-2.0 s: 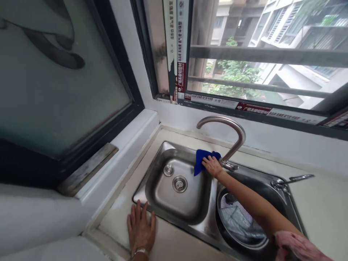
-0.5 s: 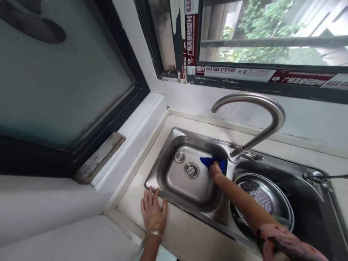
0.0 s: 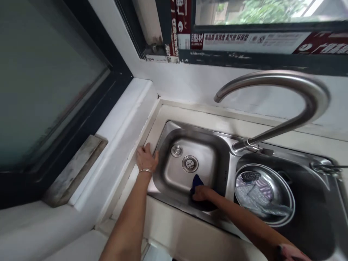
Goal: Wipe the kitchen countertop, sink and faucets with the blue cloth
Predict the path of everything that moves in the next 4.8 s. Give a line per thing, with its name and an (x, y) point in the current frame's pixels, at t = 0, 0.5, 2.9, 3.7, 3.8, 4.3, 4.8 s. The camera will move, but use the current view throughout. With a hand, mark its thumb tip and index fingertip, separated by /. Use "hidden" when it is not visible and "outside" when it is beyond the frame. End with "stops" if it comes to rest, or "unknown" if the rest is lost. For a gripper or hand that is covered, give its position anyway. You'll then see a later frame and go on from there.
blue cloth: (197, 186) (161, 179) hidden (157, 176) (156, 176) (162, 194) (156, 199)
right hand: (196, 198)/(197, 196) (156, 180)/(157, 171) unknown

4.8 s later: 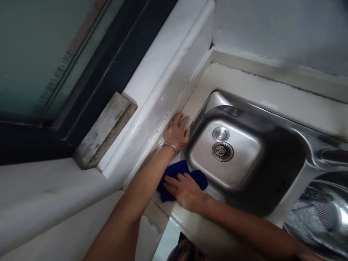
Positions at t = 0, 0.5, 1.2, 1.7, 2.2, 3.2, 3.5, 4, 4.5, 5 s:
blue cloth: (179, 178) (202, 206) (179, 171) (218, 206) (267, 205) (265, 151) (257, 175) (286, 149) (297, 111) (286, 151)
left hand: (188, 129)/(187, 118) (188, 129)/(187, 118) (188, 126)/(187, 115) (191, 124)/(188, 114) (190, 124)/(187, 114) (190, 123)/(188, 113) (190, 122)/(189, 111) (189, 123)/(184, 113) stops
right hand: (171, 192)/(164, 188) (212, 226)/(196, 206) (169, 185)/(170, 172) (214, 227)/(218, 207) (263, 216)/(262, 201) (260, 161)/(259, 146) (258, 188)/(258, 169) (292, 160)/(292, 144) (304, 130)/(301, 113) (281, 159)/(282, 145)

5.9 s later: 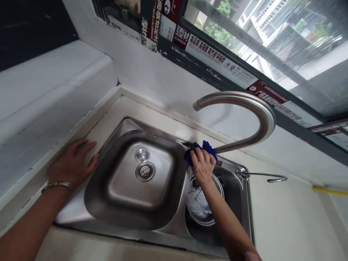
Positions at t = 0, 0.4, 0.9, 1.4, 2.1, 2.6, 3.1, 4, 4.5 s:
blue cloth: (200, 153) (191, 158) (196, 171) (186, 164) (188, 145) (181, 135) (166, 130) (154, 126) (177, 134)
right hand: (194, 154)/(190, 150) (185, 170)/(181, 162) (198, 177)/(197, 171) (188, 167)/(185, 164) (189, 154)/(192, 143) (177, 146)/(181, 136) (162, 135)/(163, 127) (155, 133)/(150, 123) (175, 140)/(175, 131)

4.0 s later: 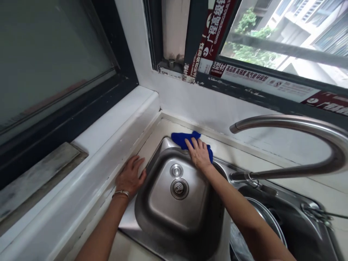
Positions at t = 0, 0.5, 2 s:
blue cloth: (190, 143) (213, 151) (150, 172)
left hand: (143, 169)/(143, 160) (144, 169)/(144, 160) (137, 171)/(131, 158)
right hand: (191, 150)/(186, 140) (211, 157)/(210, 148) (143, 186)/(136, 178)

